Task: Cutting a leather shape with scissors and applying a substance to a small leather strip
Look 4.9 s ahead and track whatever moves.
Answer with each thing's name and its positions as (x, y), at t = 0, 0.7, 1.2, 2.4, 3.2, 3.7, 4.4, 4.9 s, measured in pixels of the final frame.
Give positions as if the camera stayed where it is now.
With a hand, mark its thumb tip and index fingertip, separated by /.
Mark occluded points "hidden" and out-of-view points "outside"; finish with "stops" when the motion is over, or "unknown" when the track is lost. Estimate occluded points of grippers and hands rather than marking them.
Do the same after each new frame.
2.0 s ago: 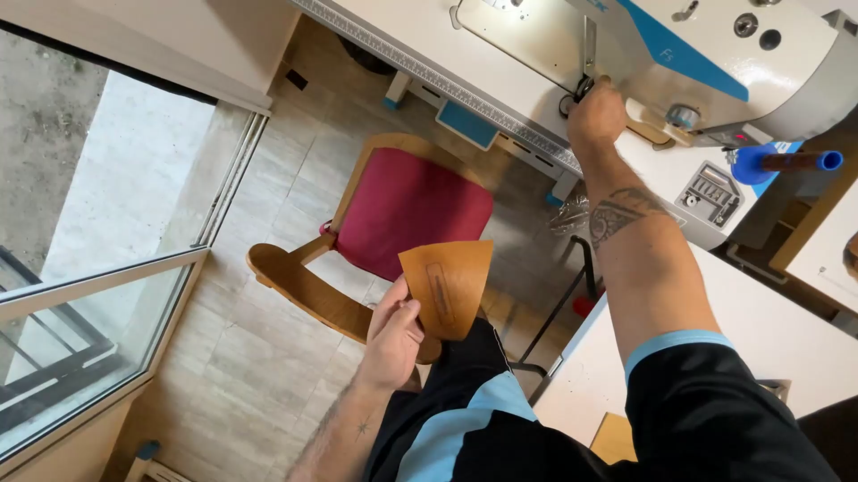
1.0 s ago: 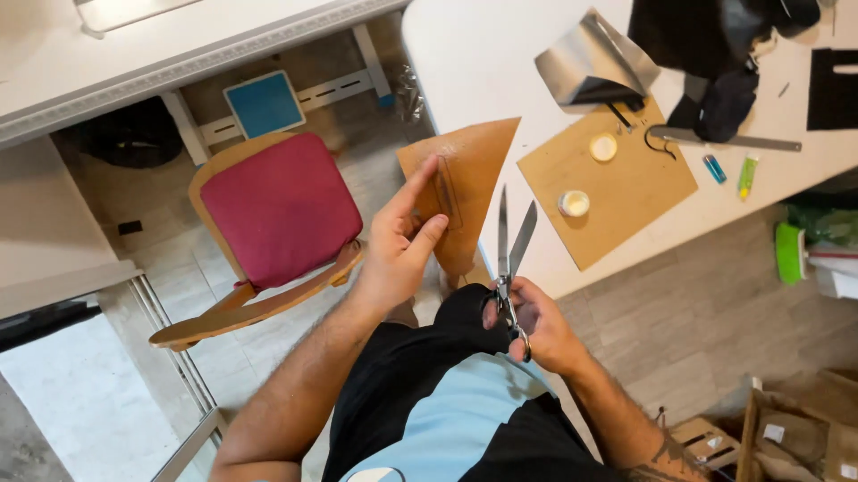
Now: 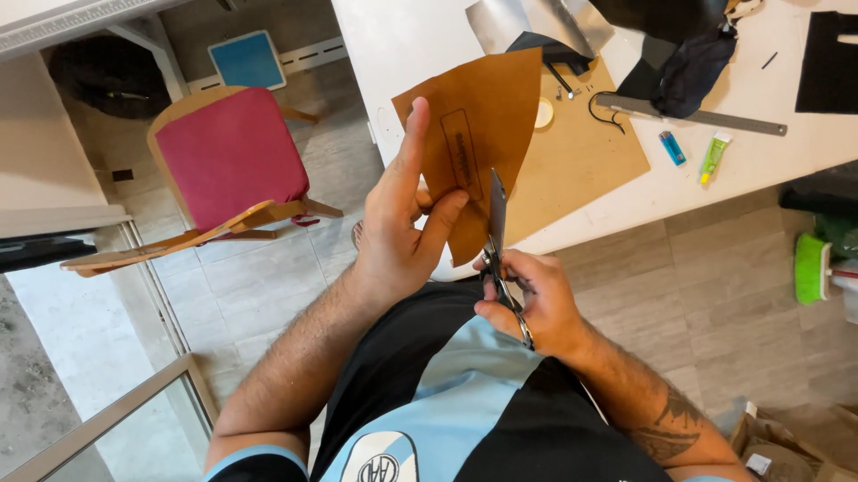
metal scissors: (493, 254) (474, 249) (470, 247) (475, 253) (487, 252) (457, 242) (449, 226) (451, 213)
brown stamped leather piece: (472, 145) (427, 125) (429, 127) (432, 148) (466, 168) (433, 168) (435, 161) (438, 144)
left hand: (447, 189)/(407, 109) (424, 177)/(363, 99) (410, 164)/(388, 105) (430, 192)/(391, 137) (441, 172)/(452, 187) (423, 173)/(419, 194) (424, 168)/(421, 185) (427, 152)/(426, 169)
right hand: (471, 307)/(477, 271) (466, 294)/(463, 276) (452, 292)/(457, 280) (459, 294)/(458, 278) (473, 288)/(477, 278) (446, 263)/(444, 258) (433, 233)/(445, 246) (436, 222)/(440, 228)

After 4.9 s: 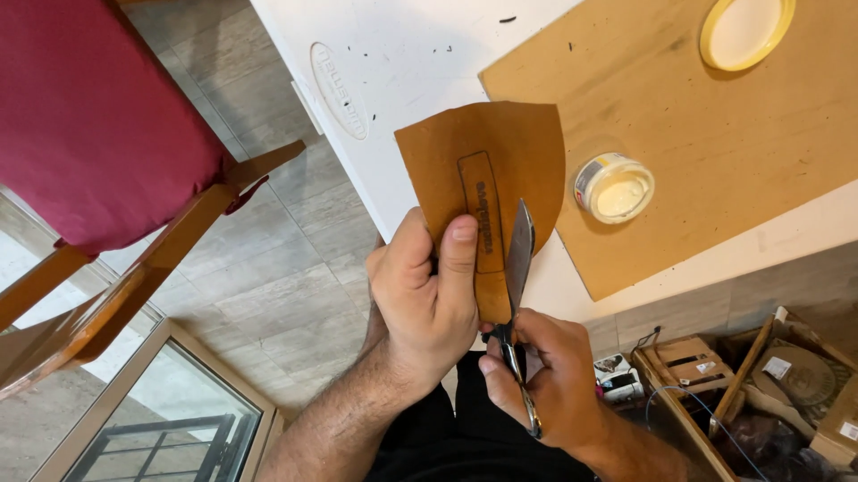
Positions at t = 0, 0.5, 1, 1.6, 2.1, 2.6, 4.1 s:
metal scissors: (511, 319) (508, 328) (505, 329) (505, 325) (507, 321) (511, 312) (507, 302)
left hand: (458, 222)/(456, 259) (453, 235)/(457, 261) (448, 238)/(445, 271) (445, 232)/(443, 266) (453, 236)/(435, 275) (456, 239)/(447, 277) (449, 213)/(445, 244)
right hand: (483, 359)/(487, 346) (478, 370)/(485, 356) (478, 369)/(480, 353) (479, 366)/(480, 349) (473, 360)/(491, 361) (476, 349)/(506, 351) (480, 341)/(494, 343)

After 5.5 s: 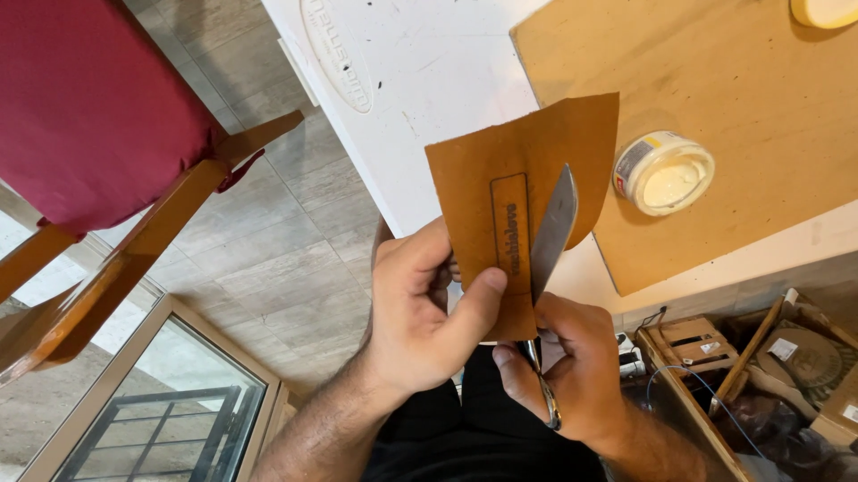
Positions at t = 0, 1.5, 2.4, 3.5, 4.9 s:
brown stamped leather piece: (517, 198) (504, 203) (517, 203) (514, 215) (495, 235)
left hand: (494, 264)/(477, 281) (455, 216)/(453, 255) (465, 217)/(456, 267) (467, 227)/(452, 279) (461, 228)/(450, 271)
right hand: (499, 344)/(521, 346) (497, 347)/(520, 356) (498, 343)/(512, 349) (509, 344)/(539, 354) (498, 346)/(523, 351)

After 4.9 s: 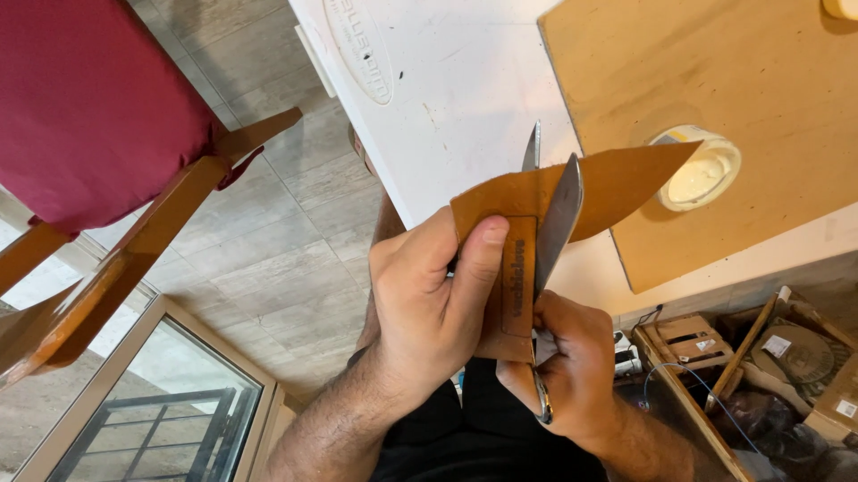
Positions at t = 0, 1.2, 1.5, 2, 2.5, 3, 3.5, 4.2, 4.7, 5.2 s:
metal scissors: (539, 291) (543, 294) (545, 293) (543, 297) (548, 296) (555, 297) (555, 302) (581, 265) (551, 268) (541, 268)
brown stamped leather piece: (523, 230) (535, 245) (536, 240) (532, 240) (544, 234) (555, 231) (539, 249) (548, 178) (540, 177) (525, 178)
left hand: (488, 223)/(474, 268) (510, 236)/(490, 285) (515, 237)/(480, 290) (515, 233)/(475, 286) (534, 231)/(482, 283) (549, 231)/(476, 275) (553, 243)/(489, 273) (560, 285)/(559, 221) (552, 197)/(525, 206) (542, 186)/(526, 178)
right hand: (514, 346)/(540, 350) (513, 348)/(533, 349) (512, 337)/(535, 345) (512, 327)/(551, 347) (525, 333)/(535, 335) (540, 332)/(535, 311) (553, 342)/(552, 329) (554, 332)/(540, 321) (527, 325)/(522, 311) (519, 321)/(514, 302)

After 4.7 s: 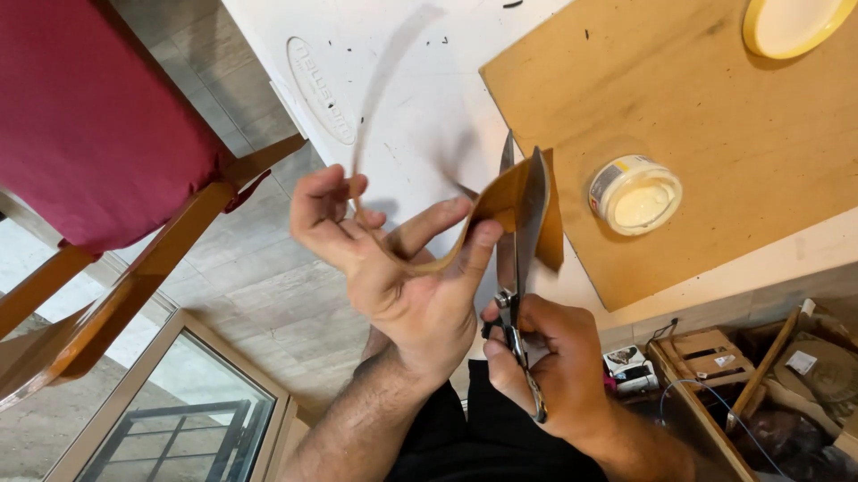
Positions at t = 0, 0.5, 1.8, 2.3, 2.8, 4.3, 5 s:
brown stamped leather piece: (485, 208) (470, 209) (467, 211) (471, 212) (482, 215) (473, 221) (444, 177)
left hand: (498, 226)/(471, 235) (487, 216)/(470, 209) (478, 223)/(470, 235) (482, 224)/(475, 231) (496, 231)/(491, 232) (491, 235)/(481, 238) (458, 196)/(395, 122)
right hand: (487, 343)/(488, 329) (480, 339)/(482, 320) (482, 343)/(477, 325) (479, 343)/(477, 326) (490, 326)/(488, 309) (491, 332)/(490, 317) (474, 340)/(473, 326)

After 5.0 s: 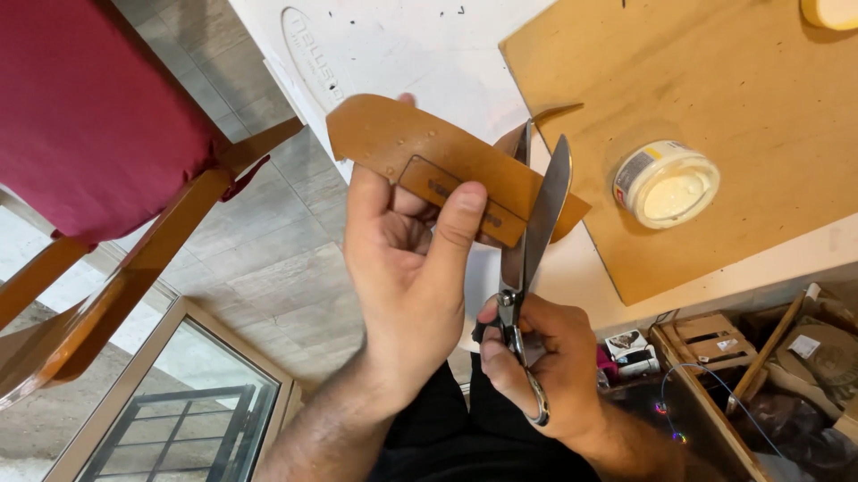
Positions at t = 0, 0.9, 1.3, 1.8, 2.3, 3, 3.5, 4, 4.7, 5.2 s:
metal scissors: (513, 284) (506, 285) (509, 298) (508, 307) (514, 309) (523, 309) (527, 304) stops
brown stamped leather piece: (456, 171) (445, 156) (450, 156) (451, 158) (463, 154) (476, 153) (481, 158) (478, 160) stops
left hand: (472, 193)/(401, 111) (494, 228)/(463, 180) (483, 235)/(457, 172) (476, 251)/(456, 182) (485, 251)/(469, 180) (486, 235)/(455, 159) (496, 236)/(468, 161) (493, 243)/(463, 164) (481, 243)/(456, 170) (490, 234)/(456, 158)
right hand: (486, 342)/(483, 326) (484, 342)/(484, 321) (498, 346)/(495, 328) (505, 356)/(501, 339) (510, 357)/(507, 341) (513, 356)/(512, 334) (516, 352)/(512, 327) (522, 352)/(515, 333) (516, 351)/(515, 337) (506, 348)/(510, 332)

